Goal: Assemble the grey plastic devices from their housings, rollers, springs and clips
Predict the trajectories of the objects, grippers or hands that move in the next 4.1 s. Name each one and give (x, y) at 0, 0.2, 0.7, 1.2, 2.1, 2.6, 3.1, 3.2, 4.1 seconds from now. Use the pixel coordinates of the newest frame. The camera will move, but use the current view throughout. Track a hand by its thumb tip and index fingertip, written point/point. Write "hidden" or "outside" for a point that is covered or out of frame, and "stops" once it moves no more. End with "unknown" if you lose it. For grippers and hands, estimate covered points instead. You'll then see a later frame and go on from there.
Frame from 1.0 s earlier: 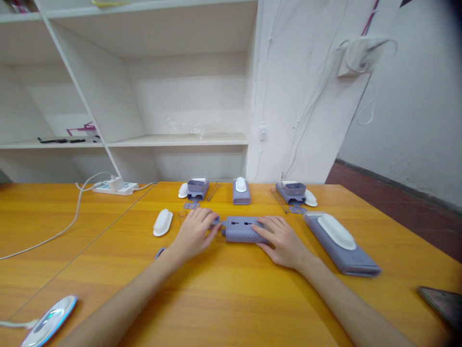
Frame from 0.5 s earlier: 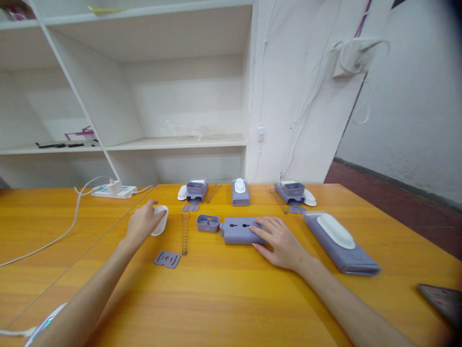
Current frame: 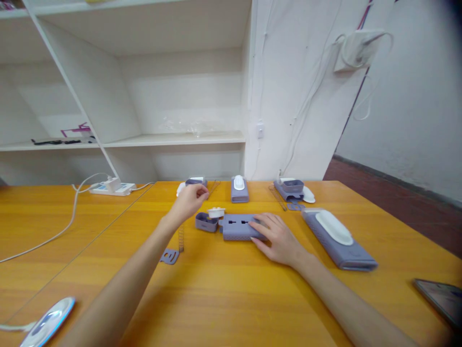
white oval plastic cover: (217, 212) (225, 209) (230, 203) (245, 222) stops
left hand: (209, 195)/(209, 196) (223, 205)/(219, 203) (226, 197)/(230, 196) (250, 228)/(247, 216) (245, 226)/(245, 216) (246, 229)/(238, 207) (249, 235)/(236, 214) (248, 235)/(236, 213) (235, 236)/(232, 215)
right hand: (257, 240)/(250, 226) (257, 239)/(249, 226) (256, 238)/(250, 221) (254, 237)/(248, 215) (253, 237)/(256, 208) (251, 239)/(253, 213) (251, 239)/(252, 213) (251, 239)/(252, 212) (251, 236)/(255, 209)

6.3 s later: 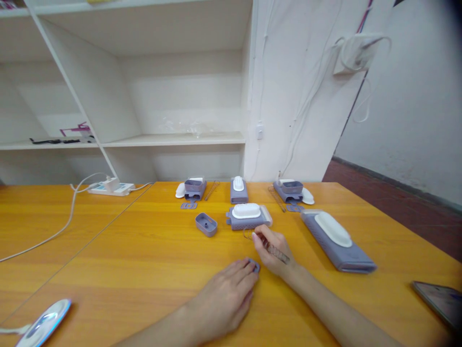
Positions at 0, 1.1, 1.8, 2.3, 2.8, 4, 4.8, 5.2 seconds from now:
long metal coil spring: (270, 248) (278, 232) (272, 234) (272, 232) (270, 229) (268, 228) (267, 237) (262, 238)
flat grey slotted clip plate: (253, 267) (240, 232) (242, 229) (245, 236) (245, 234) (245, 237) stops
left hand: (249, 295)/(265, 280) (237, 226)/(239, 224) (245, 232)/(245, 226) (247, 229)/(246, 223) (244, 228)/(244, 224) (249, 236)/(248, 222) stops
right hand: (254, 237)/(254, 240) (255, 226)/(254, 219) (250, 232)/(248, 224) (249, 231)/(248, 228) (247, 235)/(248, 227) (247, 234)/(249, 228) (248, 237)/(248, 231) (249, 241)/(246, 232)

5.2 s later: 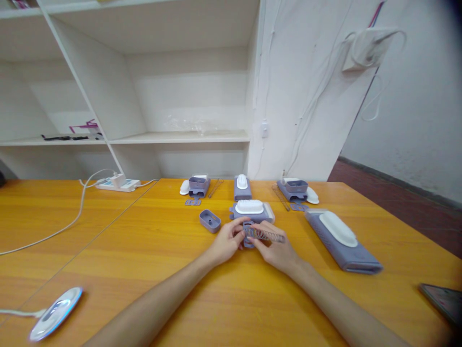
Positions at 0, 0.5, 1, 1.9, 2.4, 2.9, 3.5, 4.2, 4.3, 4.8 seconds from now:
long metal coil spring: (266, 235) (272, 240) (275, 220) (251, 209) (259, 204) (253, 207) (255, 217) (261, 240) (266, 231) (282, 218)
flat grey slotted clip plate: (248, 234) (246, 232) (250, 229) (252, 228) (254, 231) (252, 228) (254, 232) (270, 256) (283, 242) (305, 214)
grey hollow end cap: (210, 221) (210, 221) (210, 221) (210, 221) (210, 221) (210, 221) (210, 221) (210, 221) (210, 221) (219, 225)
left hand: (251, 231)/(251, 219) (249, 228)/(248, 219) (255, 238)/(249, 216) (247, 237)/(246, 225) (240, 232)/(245, 230) (241, 231)/(245, 229) (241, 233)/(246, 232) (254, 260)/(260, 258) (247, 250)/(251, 239) (226, 230)/(213, 210)
right hand: (253, 238)/(249, 229) (250, 237)/(249, 228) (255, 226)/(254, 223) (251, 229)/(251, 220) (250, 233)/(248, 223) (263, 222)/(264, 206) (270, 222)/(276, 203) (257, 232)/(250, 219) (257, 230)/(253, 219) (271, 217)/(269, 218)

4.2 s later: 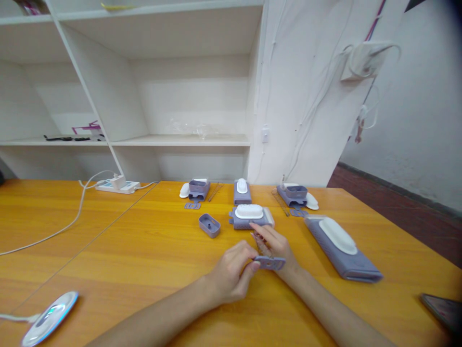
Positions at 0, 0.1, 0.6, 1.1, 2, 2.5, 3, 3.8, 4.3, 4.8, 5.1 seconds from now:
long metal coil spring: (261, 246) (266, 236) (282, 224) (277, 228) (268, 234) (263, 235) (266, 230) (223, 209) (214, 212) (212, 222) (213, 216)
flat grey slotted clip plate: (270, 262) (283, 249) (305, 221) (303, 224) (286, 231) (281, 231) (287, 232) (238, 203) (230, 209) (227, 226) (228, 216)
grey hollow end cap: (209, 226) (209, 226) (219, 229) (247, 238) (248, 241) (248, 244) (241, 232) (205, 213) (192, 218) stops
left hand: (254, 267)/(261, 265) (248, 256)/(252, 244) (226, 235)/(214, 214) (256, 257)/(247, 221) (256, 259)/(250, 223) (256, 261)/(251, 224) (252, 251)/(239, 218) (209, 219)/(207, 204) (194, 231)/(197, 206) stops
right hand: (257, 238)/(250, 224) (258, 236)/(253, 225) (271, 222)/(269, 223) (262, 226)/(263, 226) (251, 235)/(252, 235) (249, 238)/(251, 239) (252, 235)/(257, 220) (262, 232)/(264, 211) unknown

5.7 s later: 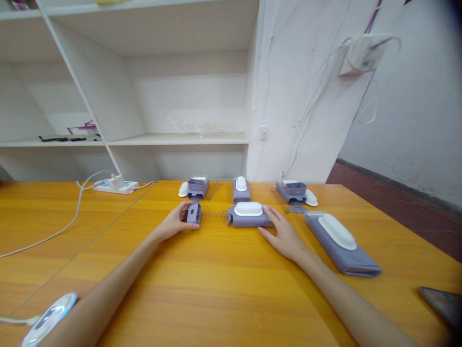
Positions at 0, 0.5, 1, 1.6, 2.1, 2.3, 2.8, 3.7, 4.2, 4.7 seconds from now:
grey rectangular device housing: (252, 216) (252, 216) (252, 216) (252, 225) (251, 225) (252, 225) (253, 225) (254, 224) (253, 225) (251, 227)
white oval plastic cover: (248, 208) (248, 208) (248, 208) (249, 216) stops
long metal coil spring: (214, 214) (222, 217) (230, 218) hidden hidden hidden hidden hidden hidden hidden
grey hollow end cap: (194, 214) (210, 216) (223, 214) (222, 217) (225, 225) (225, 225) (223, 223) (225, 223) stops
left hand: (197, 226)/(197, 204) (212, 231)/(213, 206) (228, 228)/(226, 206) (226, 233)/(226, 209) (230, 236)/(234, 212) (230, 236)/(234, 212) (228, 233)/(231, 213) (229, 234)/(233, 219) (230, 234)/(234, 216) (234, 242)/(230, 206)
right hand: (263, 228)/(263, 208) (263, 228)/(263, 208) (263, 228)/(263, 210) (259, 236)/(260, 213) (258, 237)/(258, 216) (258, 237)/(258, 216) (258, 237)/(258, 217) (259, 236)/(258, 218) stops

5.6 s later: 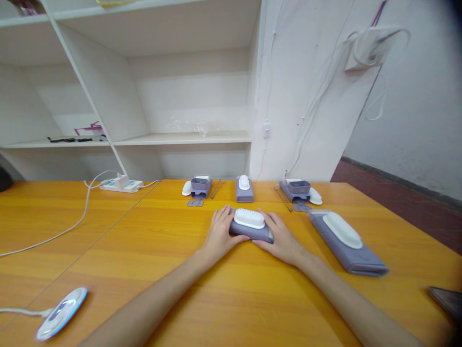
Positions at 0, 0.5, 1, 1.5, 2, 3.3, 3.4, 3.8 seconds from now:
grey rectangular device housing: (252, 227) (251, 227) (253, 238) (247, 242) (226, 237) (174, 232) stops
white oval plastic cover: (249, 218) (248, 218) (251, 228) (248, 230) (222, 225) (177, 217) stops
grey hollow end cap: (232, 226) (232, 226) (234, 218) (250, 214) (238, 252) (166, 250) (166, 250) hidden
left hand: (247, 239)/(238, 213) (247, 238)/(238, 211) (240, 242)/(233, 207) (252, 276)/(256, 233) (207, 239)/(223, 226) (196, 193)/(183, 187) (202, 185)/(187, 178) (214, 181)/(194, 172)
right hand: (257, 240)/(258, 211) (255, 239)/(257, 210) (271, 225)/(267, 209) (267, 232)/(260, 215) (269, 229)/(260, 223) (260, 235)/(253, 229) stops

